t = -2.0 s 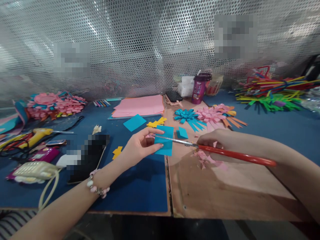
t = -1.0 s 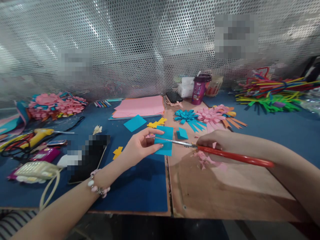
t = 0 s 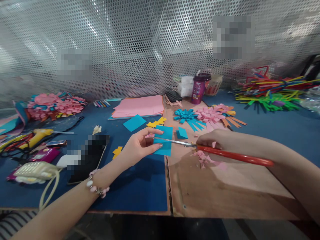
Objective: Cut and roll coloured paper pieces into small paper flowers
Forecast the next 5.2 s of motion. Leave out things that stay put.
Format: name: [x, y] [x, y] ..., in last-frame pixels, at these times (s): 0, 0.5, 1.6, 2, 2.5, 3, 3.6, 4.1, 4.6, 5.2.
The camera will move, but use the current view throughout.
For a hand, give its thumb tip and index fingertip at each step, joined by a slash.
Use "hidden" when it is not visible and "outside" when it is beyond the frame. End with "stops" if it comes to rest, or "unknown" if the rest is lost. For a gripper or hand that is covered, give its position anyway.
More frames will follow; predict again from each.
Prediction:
red and yellow handled scissors: [197, 147] [197, 147] [195, 145] [195, 146] [195, 147] [195, 146] [195, 146] [195, 144] [193, 133] [191, 132]
blue rectangular paper piece: [163, 141] [163, 141] [161, 140] [161, 141] [161, 141] [160, 141] [160, 140] [158, 137] [147, 127] [149, 129]
left hand: [162, 146]/[162, 135] [162, 146]/[162, 135] [160, 145]/[160, 133] [160, 145]/[161, 134] [160, 146]/[161, 134] [160, 146]/[161, 134] [159, 145]/[161, 133] [157, 140]/[158, 130] [147, 129]/[146, 121] [149, 129]/[147, 122]
right hand: [206, 153]/[201, 158] [205, 153]/[202, 158] [204, 152]/[206, 157] [204, 153]/[206, 157] [205, 152]/[207, 157] [205, 153]/[206, 158] [206, 150]/[207, 154] [203, 148]/[210, 151] [204, 138]/[202, 140] [199, 137]/[202, 139]

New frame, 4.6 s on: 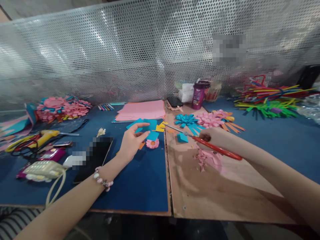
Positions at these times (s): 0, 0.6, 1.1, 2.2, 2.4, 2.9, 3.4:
blue rectangular paper piece: [150, 130] [152, 132] [153, 133] [158, 143] [158, 144] [158, 144] [158, 147]
left hand: [150, 132]/[148, 124] [152, 132]/[150, 126] [153, 133]/[150, 125] [158, 143]/[159, 135] [157, 143]/[160, 135] [156, 143]/[167, 139] [157, 146]/[167, 141]
right hand: [204, 142]/[202, 144] [199, 141]/[202, 143] [201, 138]/[202, 140] [204, 136]/[204, 139] [203, 136]/[204, 138] stops

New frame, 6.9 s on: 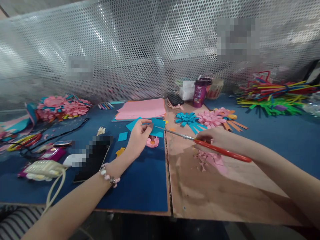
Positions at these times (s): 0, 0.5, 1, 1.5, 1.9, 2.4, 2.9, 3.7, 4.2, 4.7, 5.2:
blue rectangular paper piece: [158, 127] [164, 130] [160, 127] [162, 129] [164, 131] stops
left hand: [153, 124]/[151, 123] [159, 130]/[157, 127] [157, 128]/[153, 123] [159, 129]/[155, 123] [160, 130]/[156, 124] stops

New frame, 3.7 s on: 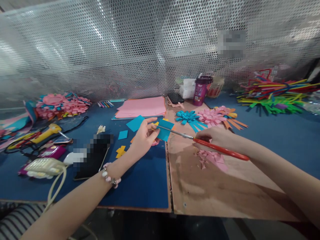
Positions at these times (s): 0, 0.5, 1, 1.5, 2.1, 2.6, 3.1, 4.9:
red and yellow handled scissors: [194, 139] [194, 139] [193, 139] [193, 139] [192, 140] [191, 140] [194, 129] [190, 134]
left hand: [161, 129]/[158, 121] [161, 129]/[158, 120] [161, 130]/[158, 121] [161, 130]/[158, 120] [162, 131]/[163, 126] [160, 130]/[161, 128] [163, 130]/[160, 128] [124, 131]/[124, 128]
right hand: [195, 143]/[200, 146] [195, 142]/[200, 146] [198, 143]/[198, 146] [197, 142]/[198, 146] [202, 143]/[200, 147] [200, 141]/[203, 145] [199, 132]/[206, 135] [198, 135]/[204, 140]

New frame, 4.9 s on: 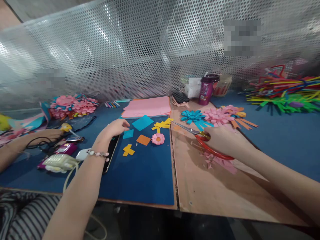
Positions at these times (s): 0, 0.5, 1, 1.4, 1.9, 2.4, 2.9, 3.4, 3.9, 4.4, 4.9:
blue rectangular paper piece: hidden hidden [128, 125] [149, 124] [178, 143] [181, 146] [182, 146] [182, 146] [182, 147] [181, 147] [182, 141]
left hand: [130, 130]/[130, 127] [130, 135]/[129, 130] [132, 129]/[130, 128] [150, 123]/[149, 122] [176, 143]/[176, 143] [174, 144]/[177, 144] [175, 146]/[178, 144] [175, 145]/[177, 144] [175, 146]/[177, 144] [175, 146]/[177, 144] [176, 142]/[172, 142]

